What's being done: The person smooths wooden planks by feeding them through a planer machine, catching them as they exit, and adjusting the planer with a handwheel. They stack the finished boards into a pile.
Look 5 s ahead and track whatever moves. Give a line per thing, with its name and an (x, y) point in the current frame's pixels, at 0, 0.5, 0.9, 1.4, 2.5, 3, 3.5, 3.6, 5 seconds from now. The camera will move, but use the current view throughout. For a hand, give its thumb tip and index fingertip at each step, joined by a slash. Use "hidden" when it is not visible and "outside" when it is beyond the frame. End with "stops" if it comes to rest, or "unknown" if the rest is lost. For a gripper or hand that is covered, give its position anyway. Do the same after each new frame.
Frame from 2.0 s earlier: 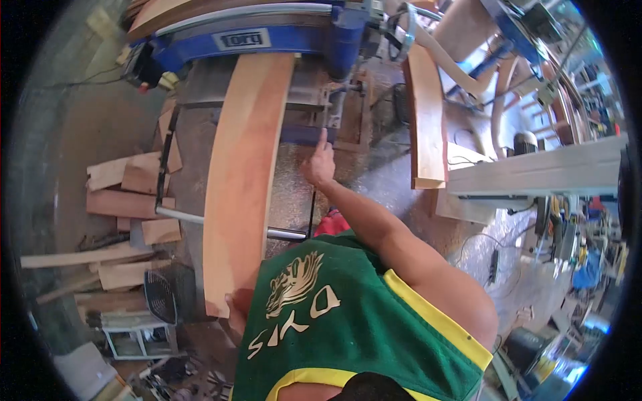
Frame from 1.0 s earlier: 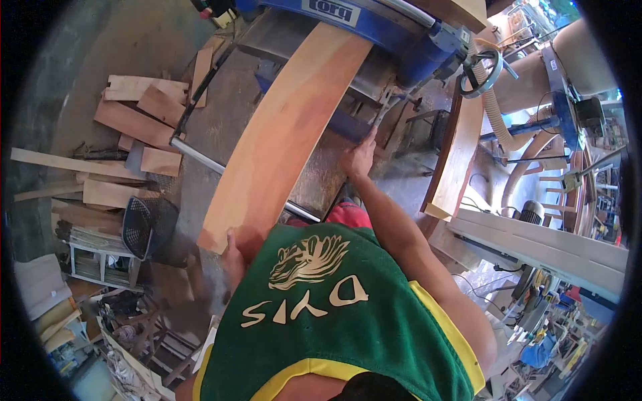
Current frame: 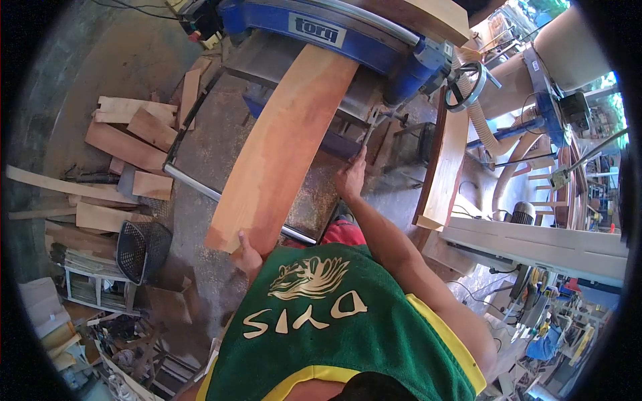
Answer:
long plank with reddish streak: (283, 145) (284, 142) (285, 139) (293, 129) (339, 93) stops
long pale plank with brown corner: (421, 12) (421, 12) (421, 12) (421, 12) (451, 12) (394, 64) (263, 161) (245, 172) (242, 207)
left hand: (244, 231)/(240, 241) (246, 218)/(245, 221) (251, 211)/(249, 216) (264, 214)/(251, 207) (437, 72)/(412, 62) (387, 137)/(351, 111) (251, 300)/(235, 267) (241, 311)/(229, 278) (199, 316)/(205, 310)
right hand: (342, 169)/(367, 147) (346, 168)/(367, 147) (344, 167)/(367, 146) (367, 139)/(386, 121) (478, 72)/(459, 67) (410, 137)/(396, 133) (267, 44)/(252, 54) (248, 67)/(239, 71) (263, 207)/(263, 200)

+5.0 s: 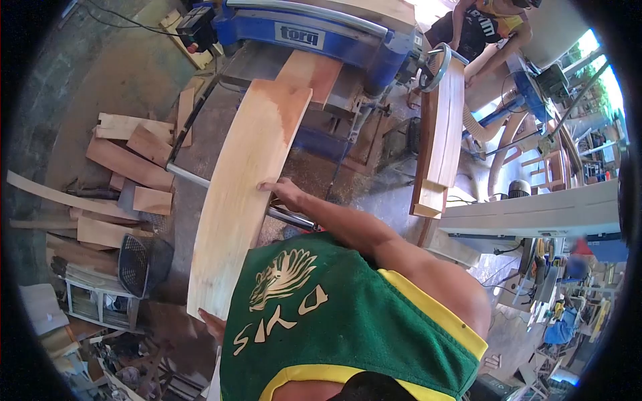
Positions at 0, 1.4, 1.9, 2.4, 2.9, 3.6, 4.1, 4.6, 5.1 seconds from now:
long pale plank with brown corner: (241, 190) (247, 176) (256, 167) (260, 156) (262, 152) (266, 145) (269, 146) (273, 138) (272, 137)
left hand: (200, 312)/(207, 306) (197, 297)/(207, 300) (206, 286)/(214, 293) (208, 273)/(217, 281) (208, 261)/(220, 265) (214, 243)/(235, 239) (219, 234)/(240, 234) (229, 203)/(242, 212) (232, 199)/(240, 200)
right hand: (260, 187)/(260, 185) (325, 157)/(352, 140) (331, 157)/(353, 144) (332, 157)/(351, 145) (332, 157)/(350, 146) (331, 156)/(349, 145) (331, 158)/(349, 145) (333, 158)/(348, 142) (330, 151)/(352, 139)

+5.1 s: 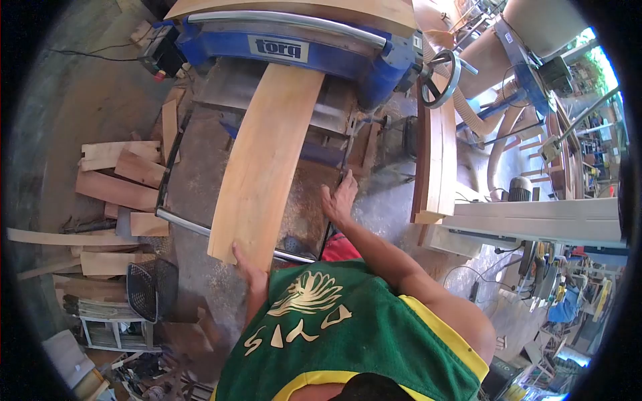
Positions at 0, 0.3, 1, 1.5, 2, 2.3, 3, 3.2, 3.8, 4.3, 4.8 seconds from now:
long pale plank with brown corner: (263, 162) (262, 160) (263, 147) (289, 101) stops
long pale plank with knots: (306, 7) (306, 7) outside outside (487, 18) (505, 65) (287, 222) (261, 244) (249, 246) (243, 244) (246, 227)
left hand: (232, 246)/(239, 241) (231, 242)/(235, 236) (234, 224)/(220, 240) (266, 186)/(229, 196) (331, 19)/(339, 36) outside/(388, 7) (196, 348)/(187, 332) (220, 361)/(212, 350) (234, 359)/(233, 347) (221, 359)/(222, 346) (220, 347)/(220, 336)
right hand: (327, 186)/(351, 169) (380, 63)/(403, 52) (398, 15)/(398, 20) (438, 5)/(433, 3) (560, 64)/(546, 57) (590, 161)/(578, 144) (416, 173)/(391, 158) (349, 168)/(328, 163) (298, 157)/(291, 154) (276, 153)/(276, 154) (286, 198)/(300, 183)

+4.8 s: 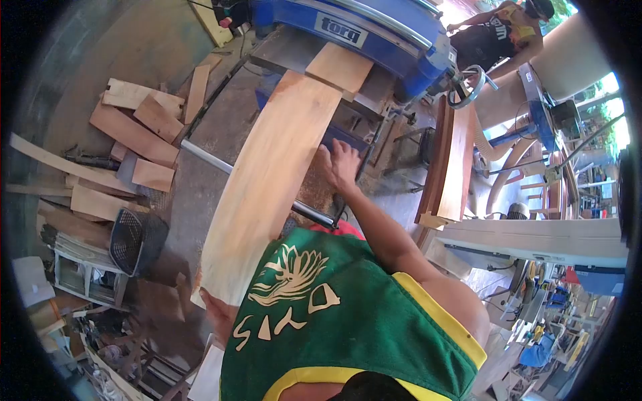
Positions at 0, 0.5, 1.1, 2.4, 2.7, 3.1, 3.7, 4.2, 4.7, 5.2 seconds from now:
long pale plank with knots: (263, 182) (296, 159) (308, 124) (304, 125) (308, 117) (308, 114) (312, 105) (332, 97) (363, 82) (363, 82)
left hand: (207, 296)/(208, 287) (210, 269)/(218, 265) (219, 253)/(228, 265) (229, 222)/(238, 223) (234, 212)/(243, 214) (240, 202)/(244, 205) (251, 183)/(249, 189) (245, 178)/(251, 175) (246, 207)/(249, 200) (259, 256)/(256, 253)
right hand: (321, 149)/(334, 141) (348, 175)/(374, 158) (348, 177)/(375, 157) (352, 172)/(375, 157) (352, 173)/(374, 157) (352, 173)/(373, 158) (350, 175)/(374, 157) (423, 62)/(439, 59) (440, 16)/(446, 25) (443, 6)/(435, 9)

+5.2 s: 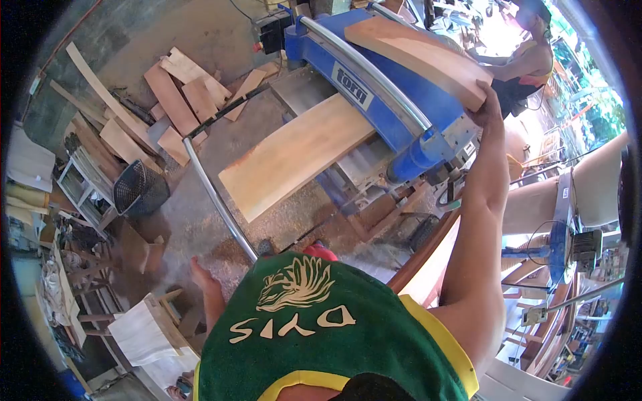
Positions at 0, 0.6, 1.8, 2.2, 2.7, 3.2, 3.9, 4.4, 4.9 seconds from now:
short reddish two-tone plank: (421, 58) (448, 42) (201, 225) (221, 209) (236, 199) (240, 190) (252, 183) (261, 180) (279, 176)
left hand: (194, 257)/(197, 254) (160, 209)/(165, 200) (162, 239)/(174, 245) (174, 234)/(184, 244) (188, 224)/(197, 240) (196, 216)/(208, 220) (213, 206)/(210, 203) (225, 208)/(204, 198) (241, 211)/(219, 193)
right hand: (473, 83)/(467, 85) (511, 74)/(512, 73) (261, 205)/(256, 201) (279, 228)/(303, 222) (295, 237)/(317, 232) (283, 226)/(306, 221) (258, 193)/(266, 190) (275, 184)/(275, 186) (257, 204)/(259, 207)

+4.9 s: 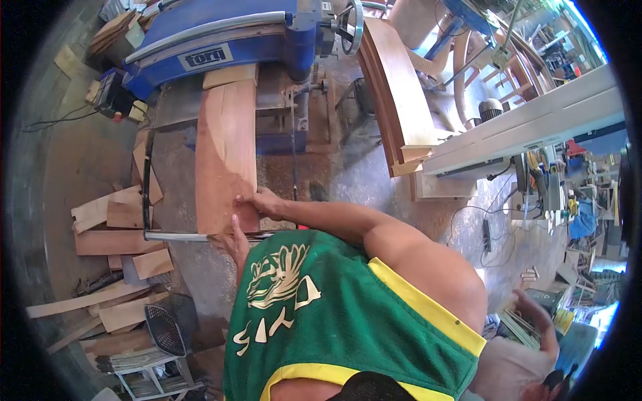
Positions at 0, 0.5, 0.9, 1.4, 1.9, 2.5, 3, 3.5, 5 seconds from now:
short reddish two-tone plank: (227, 155) (223, 144) (236, 130) (232, 125) (227, 115) (238, 109) (262, 96) (262, 96) hidden
steel square and orange-handled handsaw: hidden hidden hidden hidden hidden hidden (529, 193) (543, 205) (431, 137)
left hand: (234, 217)/(207, 230) (236, 206)/(220, 207) (233, 193)/(219, 190) (232, 176)/(216, 173) (232, 160)/(216, 160) (232, 144)/(217, 153) (286, 163)/(267, 174) (471, 176)/(471, 158) (431, 143)/(426, 137)
right hand: (238, 196)/(242, 200) (237, 172)/(239, 184) (270, 166)/(280, 153) (287, 187)/(301, 159) (290, 183)/(298, 160) (381, 190)/(391, 181) (523, 213)/(515, 211) (548, 218)/(543, 217) (393, 250)/(400, 247)

